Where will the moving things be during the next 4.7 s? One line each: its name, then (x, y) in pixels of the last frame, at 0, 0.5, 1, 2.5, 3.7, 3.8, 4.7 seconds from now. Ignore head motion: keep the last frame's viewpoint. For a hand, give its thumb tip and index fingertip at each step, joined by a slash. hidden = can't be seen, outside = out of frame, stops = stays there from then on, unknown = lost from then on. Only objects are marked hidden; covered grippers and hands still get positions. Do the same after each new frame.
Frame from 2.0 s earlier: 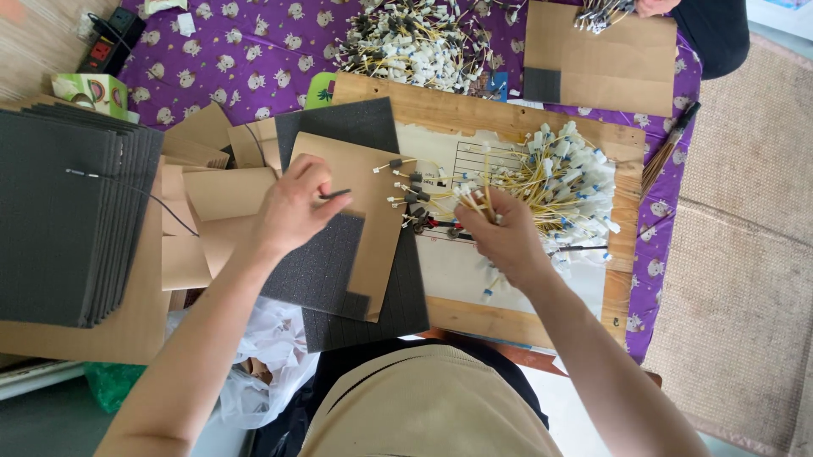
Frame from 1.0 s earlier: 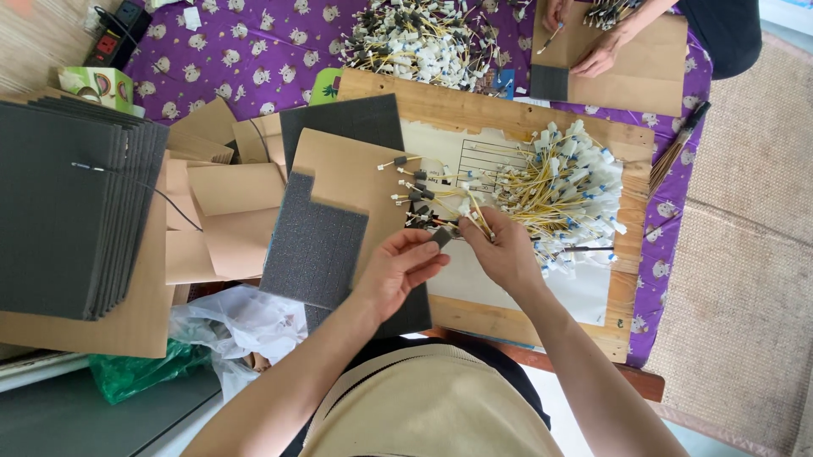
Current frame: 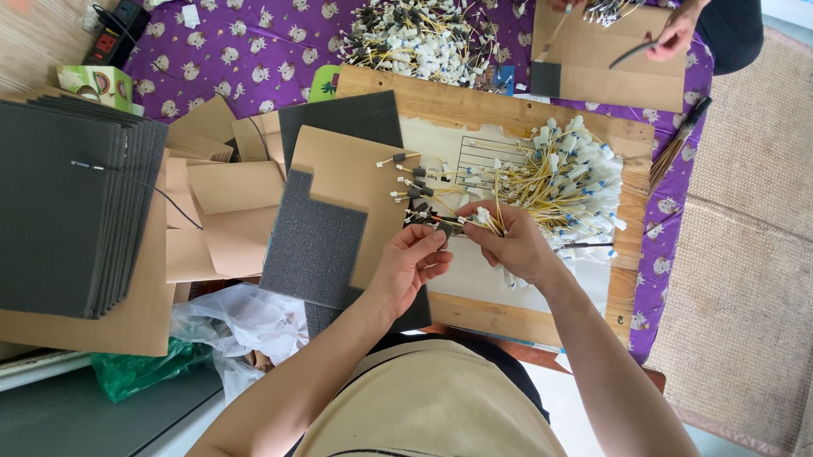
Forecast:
bunch of yellow wires with white connectors: (498, 228) (499, 228) (506, 219) (509, 237) (563, 256) (542, 267) (497, 224)
small dark foam strip: (443, 231) (447, 233) (454, 220) (453, 232) (427, 179) (421, 171) hidden
left hand: (442, 234)/(435, 236) (453, 220)/(441, 234) (443, 228)/(461, 237) (458, 250)/(434, 168) (436, 177)/(439, 171) (431, 175)/(436, 165) (455, 208)/(452, 213)
right hand: (467, 230)/(461, 215) (467, 232)/(463, 217) (465, 219)/(471, 213) (469, 234)/(476, 230) (618, 186)/(593, 172) (558, 194)/(531, 178) (473, 212)/(469, 242)

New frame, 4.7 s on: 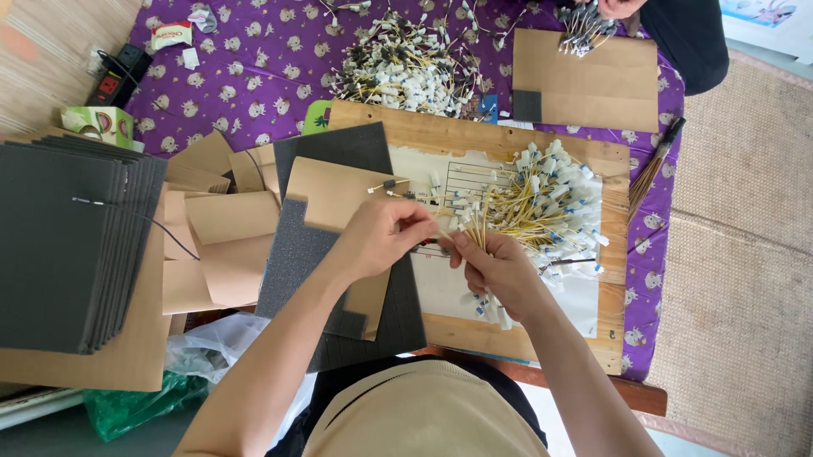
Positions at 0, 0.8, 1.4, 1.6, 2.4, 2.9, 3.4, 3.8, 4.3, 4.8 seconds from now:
bunch of yellow wires with white connectors: (480, 245) (471, 235) (480, 239) (479, 240) (478, 240) (479, 241) (480, 241) (493, 244) (502, 246) (494, 247)
small dark foam strip: hidden hidden (291, 214) (319, 208) (436, 252) (435, 254) (437, 253) (441, 239) (446, 250) (443, 260)
left hand: (439, 231)/(437, 236) (299, 240)/(311, 207) (305, 235)/(279, 210) (318, 219)/(309, 215) (432, 258)/(429, 261) (435, 253)/(429, 261) (447, 273)/(437, 285) (416, 227)/(443, 236) (455, 262)/(444, 229) (449, 281)/(441, 210)
right hand: (456, 234)/(454, 263) (455, 238)/(443, 231) (464, 233)/(450, 241) (458, 240)/(450, 242) (447, 256)/(448, 241) (448, 255)/(448, 243) (453, 254)/(453, 244) (457, 264)/(459, 254) (459, 266)/(466, 255) (458, 272)/(462, 263)

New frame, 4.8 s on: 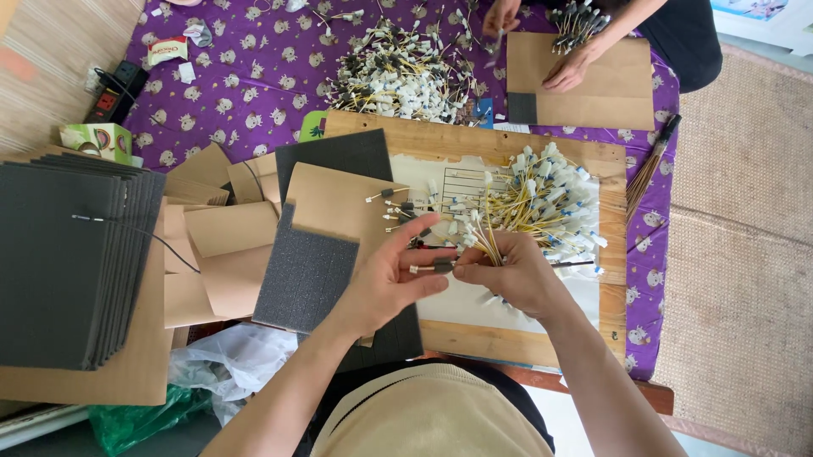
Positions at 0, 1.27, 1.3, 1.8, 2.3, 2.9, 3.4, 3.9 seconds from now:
bunch of yellow wires with white connectors: (493, 253) (466, 270) (464, 270) (470, 251) (478, 250) (479, 259) stops
small dark foam strip: (442, 267) (386, 192) stops
small dark foam strip: hidden hidden hidden hidden hidden (289, 222) (276, 215) (430, 264)
left hand: (448, 288)/(438, 217) (438, 217)/(441, 206) (443, 223)/(449, 215) (417, 233)/(411, 240) (414, 238)/(417, 247) (293, 241)/(291, 212) (309, 224)/(264, 213) (429, 274)/(425, 270)
right hand: (457, 278)/(461, 269) (459, 259)/(443, 283) (452, 261)/(443, 291) (443, 256)/(440, 243) (459, 248)/(447, 247) (463, 261)/(449, 249) (460, 258)/(444, 243) (460, 260)/(446, 254)

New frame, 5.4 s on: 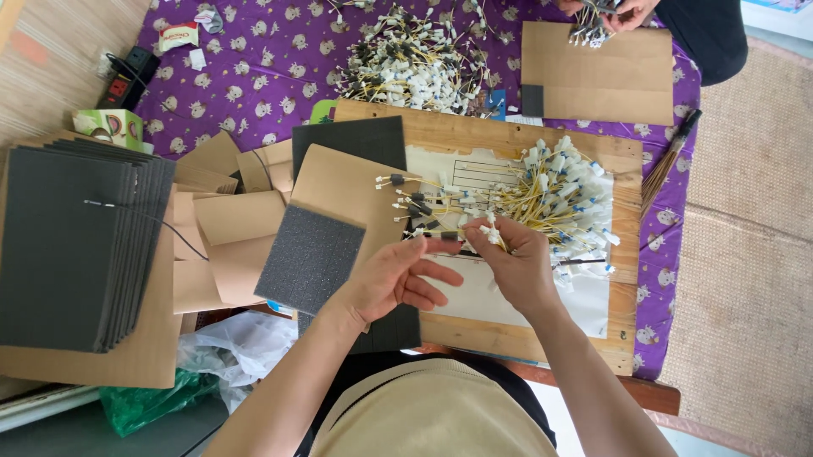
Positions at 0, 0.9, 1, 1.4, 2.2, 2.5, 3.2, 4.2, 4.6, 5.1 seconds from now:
bunch of yellow wires with white connectors: (500, 244) (510, 259) (512, 258) (510, 262) (485, 237) (465, 231) (459, 244) (484, 233) stops
small dark foam strip: (448, 236) (455, 245) (457, 249) (451, 259) hidden hidden hidden hidden hidden hidden
small dark foam strip: hidden hidden hidden hidden hidden (356, 248) (402, 243) (440, 247) stops
left hand: (424, 236)/(456, 247) (435, 237)/(443, 209) (458, 272)/(446, 213) (464, 267)/(464, 246) (350, 254)/(367, 229) (354, 256)/(353, 242) (393, 252)/(384, 246) (443, 256)/(435, 257) (448, 259)/(438, 261) (449, 244)/(438, 256)
right hand: (472, 234)/(469, 229) (478, 246)/(478, 248) (477, 246)/(476, 250) (472, 258)/(474, 256) (465, 244)/(463, 242) (449, 244)/(448, 235) (438, 244)/(442, 236) (452, 254)/(455, 240) stops

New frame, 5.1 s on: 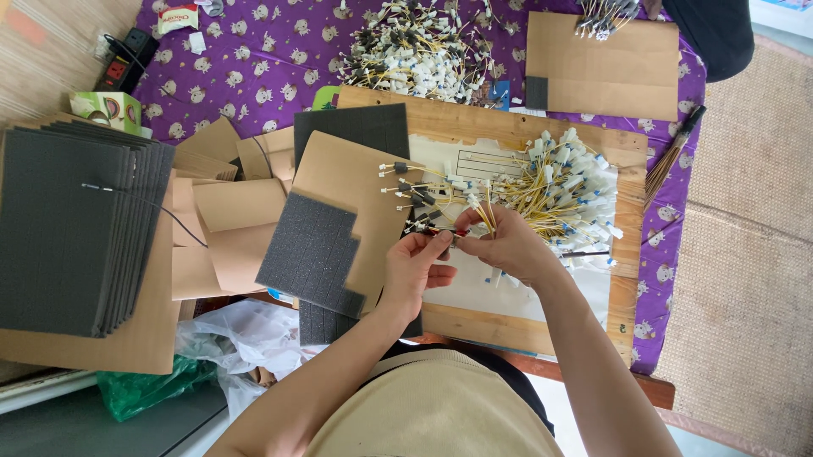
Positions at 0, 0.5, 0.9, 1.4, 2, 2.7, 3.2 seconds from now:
bunch of yellow wires with white connectors: (489, 223) (509, 223) (517, 227) (518, 230) (527, 234) (554, 240) (555, 237)
small dark foam strip: (446, 241) (448, 230) (453, 241) (451, 234) (453, 219) (421, 211) hidden
left hand: (452, 233)/(441, 246) (430, 219)/(461, 238) (457, 252)/(459, 214) (431, 219)/(441, 192) (464, 222)/(472, 192) (458, 214)/(460, 195) (501, 305)/(496, 291)
right hand: (455, 248)/(457, 230) (462, 239)/(463, 228) (466, 240)/(469, 232) (466, 245)/(470, 239) (504, 206)/(492, 193) (579, 201)/(550, 172) (582, 206)/(562, 178)

